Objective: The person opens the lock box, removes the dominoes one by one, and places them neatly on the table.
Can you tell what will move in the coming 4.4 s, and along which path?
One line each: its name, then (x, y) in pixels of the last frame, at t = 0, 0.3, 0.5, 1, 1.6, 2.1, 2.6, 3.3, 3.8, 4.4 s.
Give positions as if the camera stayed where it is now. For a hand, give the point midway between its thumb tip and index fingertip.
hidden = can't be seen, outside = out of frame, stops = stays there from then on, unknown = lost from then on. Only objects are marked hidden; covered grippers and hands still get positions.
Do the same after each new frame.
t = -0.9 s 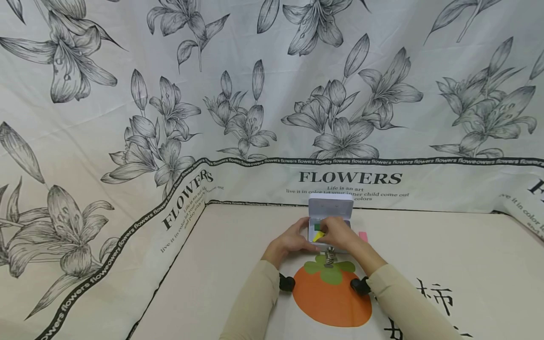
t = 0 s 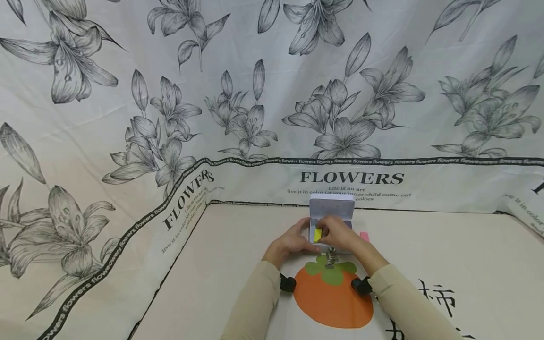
yellow domino: (318, 234) (319, 233) (319, 233) (319, 233) (320, 232) (319, 232) (321, 230) (334, 231) (346, 233) (363, 234)
right hand: (325, 235) (325, 234) (326, 234) (325, 236) (325, 235) (325, 234) (326, 231) (339, 233) (351, 235) (368, 237)

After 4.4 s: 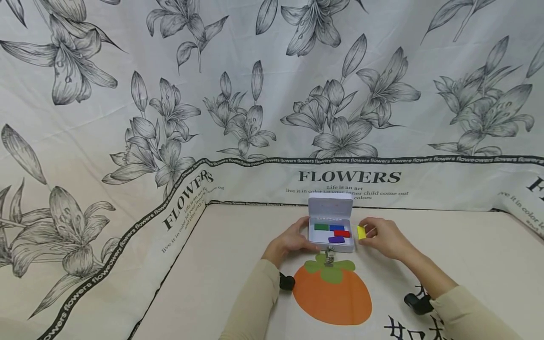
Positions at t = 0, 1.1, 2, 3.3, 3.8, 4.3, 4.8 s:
yellow domino: (361, 232) (375, 234) stops
right hand: (366, 235) (380, 237) (379, 237) (380, 238) (378, 238) (363, 236) (349, 236)

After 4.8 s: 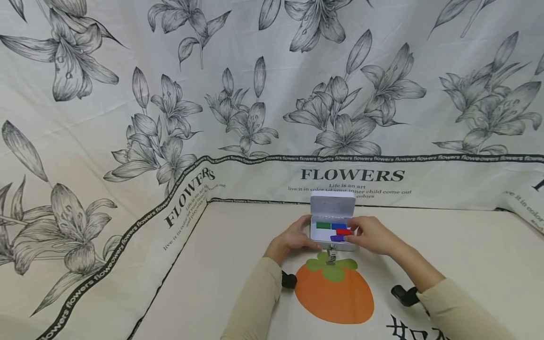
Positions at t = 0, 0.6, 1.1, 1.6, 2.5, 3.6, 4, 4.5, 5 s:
purple domino: (337, 238) (337, 238) (334, 237) (333, 235) (325, 232) (322, 233) (320, 232) (323, 228) (328, 228)
right hand: (352, 234) (346, 233) (342, 234) (345, 238) (334, 236) (328, 235) (326, 234) (329, 230) (333, 231)

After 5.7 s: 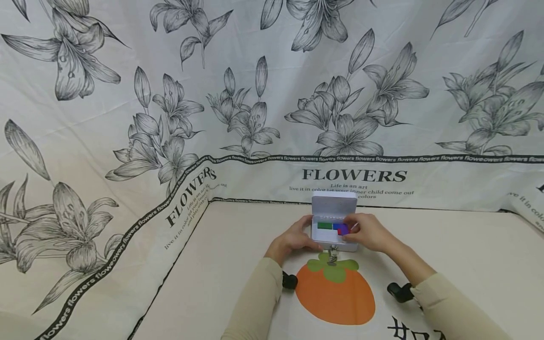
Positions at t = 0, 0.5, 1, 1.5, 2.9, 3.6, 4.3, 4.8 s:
purple domino: (343, 229) (356, 229) (370, 232) (386, 234) (389, 237) stops
right hand: (349, 232) (361, 232) (375, 236) (391, 237) (394, 238) (396, 237) (389, 234) (365, 230)

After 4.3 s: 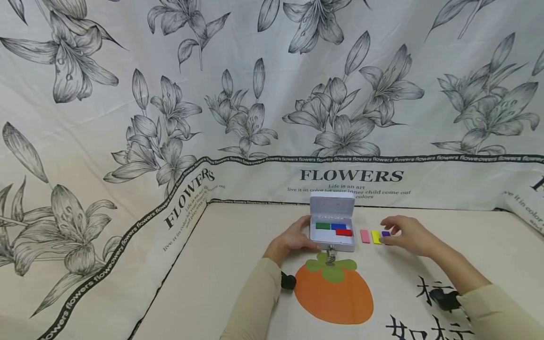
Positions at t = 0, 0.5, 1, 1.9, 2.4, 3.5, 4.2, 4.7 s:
right hand: (386, 233) (363, 230) (346, 230) (330, 230) (329, 231) (326, 231) (322, 232) (321, 232)

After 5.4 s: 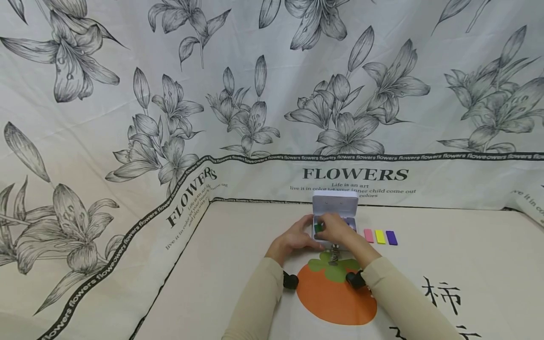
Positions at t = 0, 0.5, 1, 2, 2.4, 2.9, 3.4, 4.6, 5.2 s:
green domino: (319, 228) (319, 228) (321, 228) (340, 224) (350, 224) (362, 225) (375, 227) (405, 235) (403, 236)
right hand: (324, 231) (325, 232) (328, 231) (347, 226) (355, 228) (367, 229) (380, 231) (410, 237) (410, 237)

